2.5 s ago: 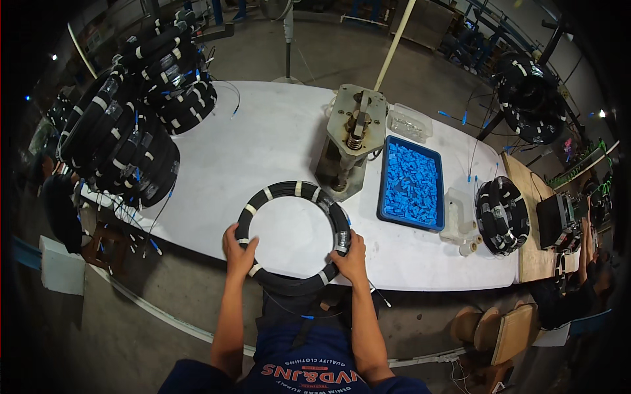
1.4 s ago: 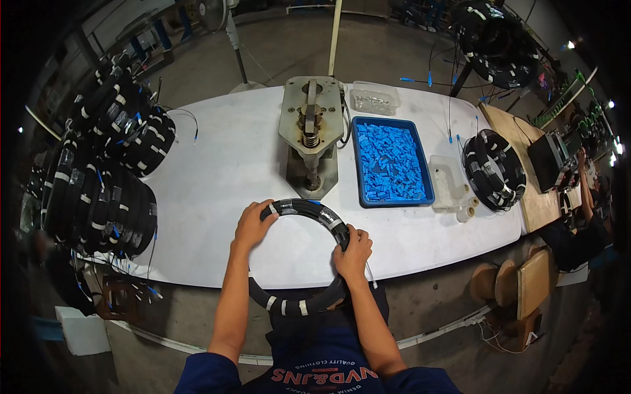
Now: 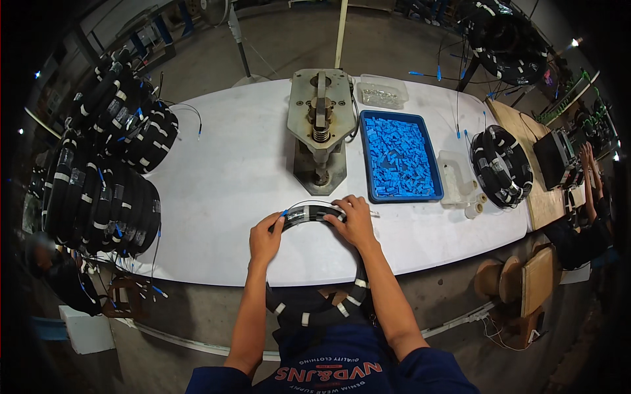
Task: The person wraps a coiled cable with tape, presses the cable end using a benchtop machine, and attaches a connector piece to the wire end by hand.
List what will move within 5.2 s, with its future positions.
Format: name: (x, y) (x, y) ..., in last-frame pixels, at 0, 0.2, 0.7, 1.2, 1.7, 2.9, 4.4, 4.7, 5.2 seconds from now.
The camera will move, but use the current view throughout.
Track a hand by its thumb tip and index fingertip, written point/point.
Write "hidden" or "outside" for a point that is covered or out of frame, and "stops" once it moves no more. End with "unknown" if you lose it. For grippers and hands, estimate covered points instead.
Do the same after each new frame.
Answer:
black cable coil with white tape bands: (314, 264) (315, 265) (309, 265) (309, 264) (311, 266) (300, 273) (293, 253) stops
left hand: (282, 219)/(281, 215) (273, 228)/(271, 222) (306, 210)/(312, 203) (289, 207)/(290, 214) (311, 204)/(311, 202) (307, 202)/(298, 214) (302, 177)/(296, 192) (300, 178)/(293, 188) (306, 176)/(299, 183)
right hand: (327, 218)/(336, 205) (314, 216)/(320, 200) (344, 214)/(345, 209) (335, 204)/(332, 196) (347, 198)/(349, 190) (334, 211)/(331, 213) (329, 192)/(328, 190) (328, 185)/(330, 180) (329, 182)/(331, 178)

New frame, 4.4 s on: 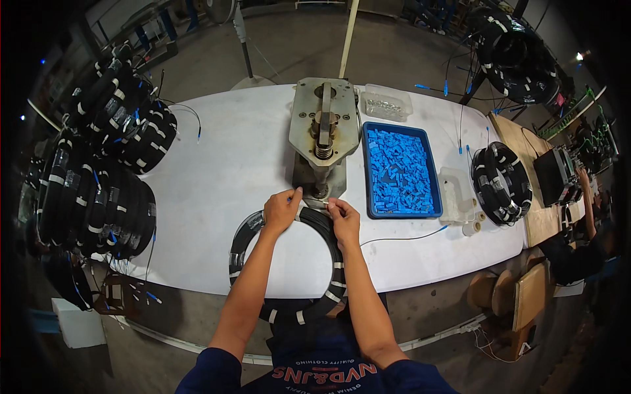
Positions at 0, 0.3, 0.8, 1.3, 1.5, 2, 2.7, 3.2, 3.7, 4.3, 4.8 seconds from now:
left hand: (300, 188)/(294, 202) (298, 189)/(290, 199) (304, 187)/(297, 193) (301, 185)/(294, 194) (301, 185)/(294, 194) (301, 185)/(296, 193) (300, 185)/(294, 193) (299, 185)/(294, 192) (310, 202)/(305, 191) (306, 192)/(301, 189) (302, 190)/(299, 188)
right hand: (327, 204)/(326, 202) (326, 197)/(328, 192) (327, 194)/(330, 189) stops

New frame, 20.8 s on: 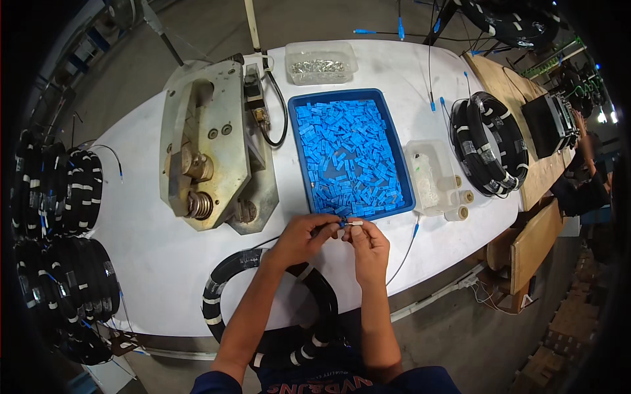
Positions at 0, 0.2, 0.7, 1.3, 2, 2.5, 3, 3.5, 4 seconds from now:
small blue connector piece: hidden hidden hidden hidden (339, 208) (329, 219) (330, 225) (329, 227) (322, 232)
left hand: (337, 230)/(340, 225) (333, 225)/(337, 217) (330, 226)/(332, 216) (320, 213)/(321, 206) (320, 225)/(323, 220) (312, 221)/(313, 216) (317, 227)/(320, 221) (318, 232)/(323, 228) (309, 226)/(316, 220)
right hand: (353, 229)/(352, 222) (348, 220)/(344, 214) (347, 218)/(343, 214) (333, 208)/(331, 193) (340, 215)/(338, 200) (330, 227)/(334, 217) (325, 232)/(333, 219) (322, 232)/(332, 217) (316, 237)/(340, 216)

